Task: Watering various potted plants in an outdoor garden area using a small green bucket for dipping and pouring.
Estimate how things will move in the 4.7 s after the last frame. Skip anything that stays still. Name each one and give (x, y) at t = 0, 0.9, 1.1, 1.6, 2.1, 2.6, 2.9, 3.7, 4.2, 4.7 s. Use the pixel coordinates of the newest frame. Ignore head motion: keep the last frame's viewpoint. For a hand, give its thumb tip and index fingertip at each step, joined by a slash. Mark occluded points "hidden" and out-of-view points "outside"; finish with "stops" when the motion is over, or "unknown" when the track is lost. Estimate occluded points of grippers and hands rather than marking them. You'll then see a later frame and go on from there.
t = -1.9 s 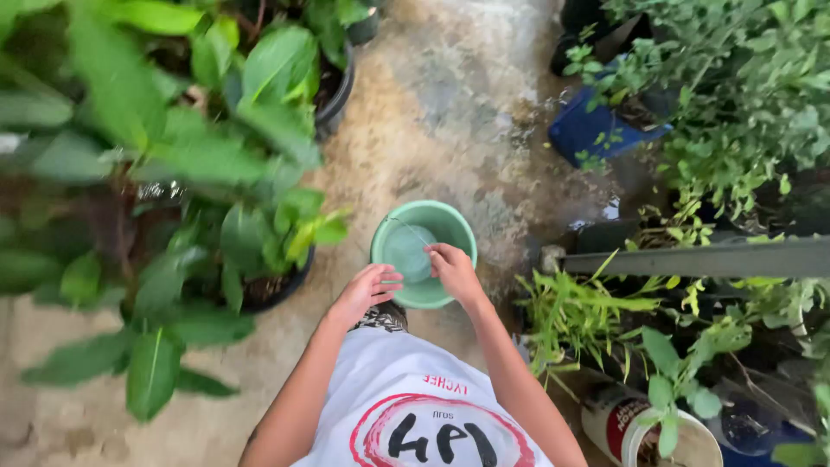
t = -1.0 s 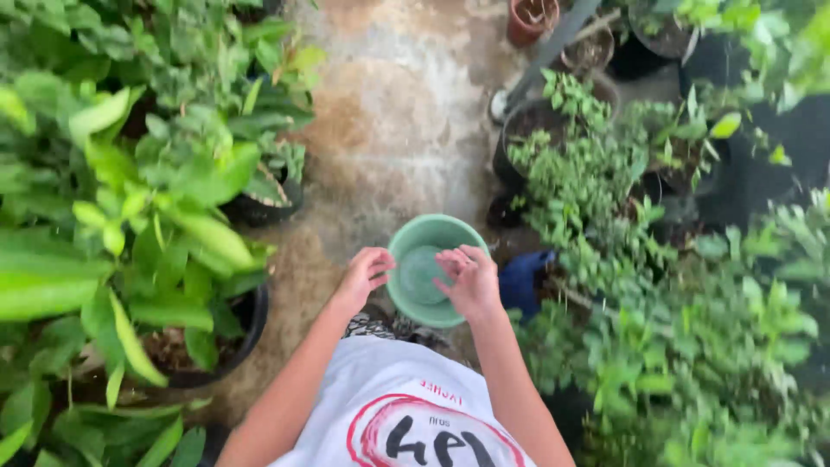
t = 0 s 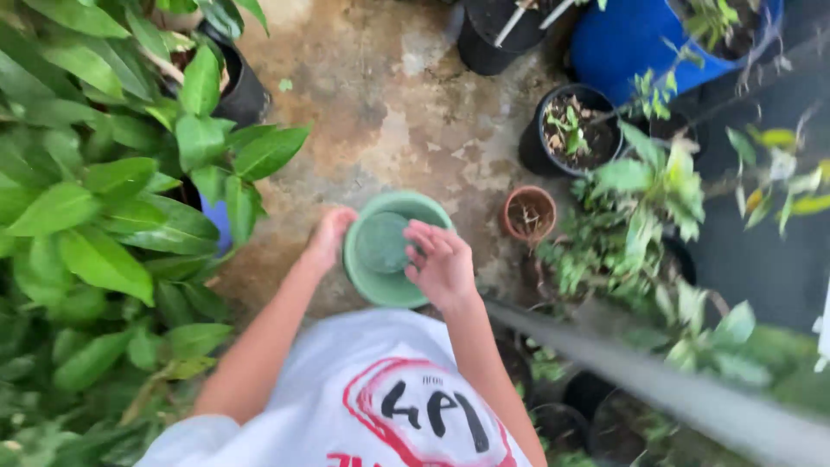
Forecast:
small green bucket: (399, 249) outside outside outside outside outside outside outside outside outside
left hand: (342, 213)/(353, 217) outside outside outside outside outside outside outside outside outside
right hand: (435, 230)/(414, 225) outside outside outside outside outside outside outside outside outside

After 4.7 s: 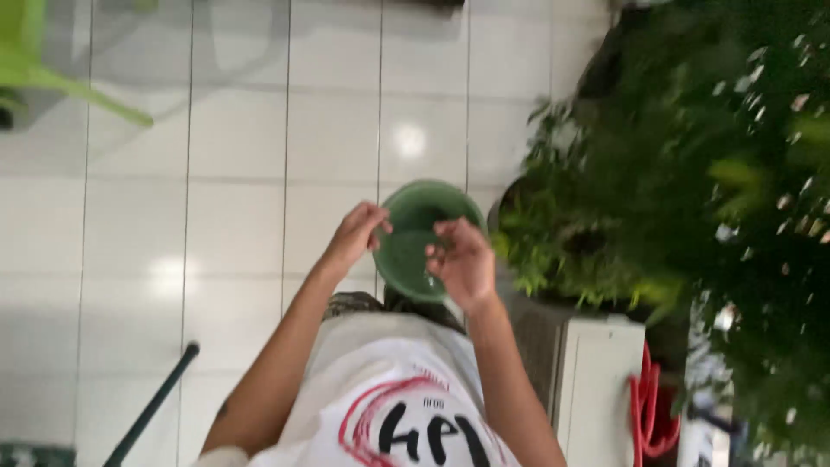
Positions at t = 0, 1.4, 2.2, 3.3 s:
small green bucket: (429, 240) outside outside outside
left hand: (380, 211)/(385, 217) outside outside outside
right hand: (468, 223)/(445, 233) outside outside outside

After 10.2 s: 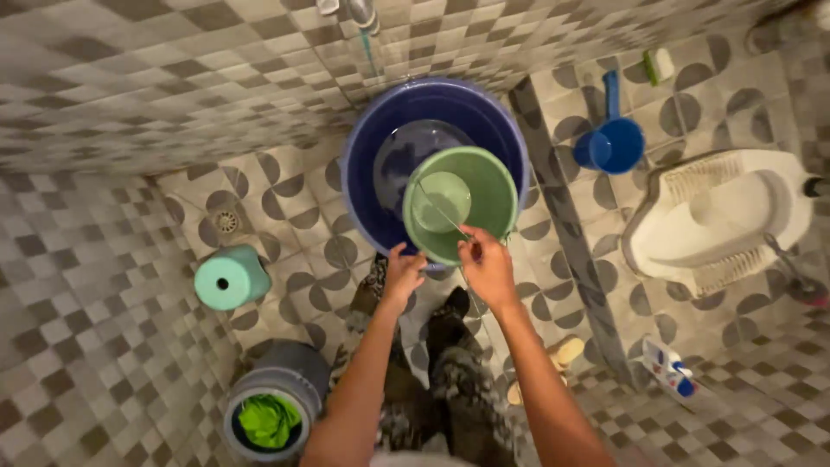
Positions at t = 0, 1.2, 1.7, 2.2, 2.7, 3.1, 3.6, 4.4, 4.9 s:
small green bucket: (460, 205) (438, 175) (438, 194) (474, 237) outside outside outside outside outside
left hand: (425, 255)/(406, 245) (409, 196)/(403, 190) (396, 218)/(393, 213) (404, 258)/(400, 246) (437, 357)/(428, 344) (476, 436)/(470, 428) outside outside outside
right hand: (460, 243)/(463, 224) (451, 178)/(447, 173) (440, 203)/(436, 198) (481, 278)/(477, 272) outside outside outside outside outside

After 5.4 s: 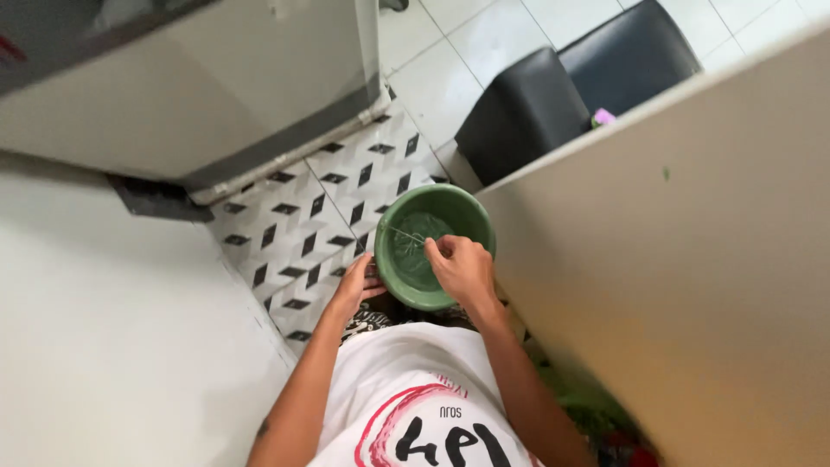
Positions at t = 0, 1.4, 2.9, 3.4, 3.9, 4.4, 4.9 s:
small green bucket: (434, 246) outside outside outside outside outside outside
left hand: (366, 256)/(378, 260) outside outside outside outside outside outside
right hand: (429, 242)/(436, 255) outside outside outside outside outside outside

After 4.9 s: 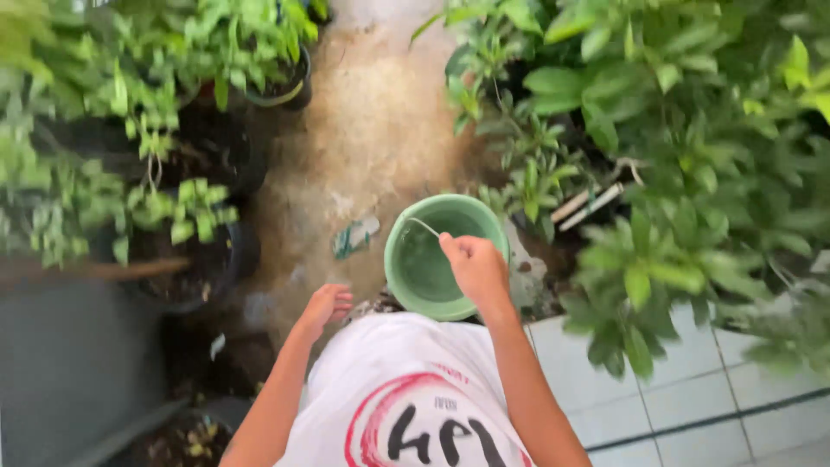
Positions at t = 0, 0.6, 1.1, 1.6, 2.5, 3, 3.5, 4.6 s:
small green bucket: (446, 256) outside outside outside outside outside outside outside
left hand: (337, 285)/(344, 288) (346, 42)/(353, 53) outside outside outside outside outside outside
right hand: (443, 238)/(451, 257) outside outside outside outside outside outside outside

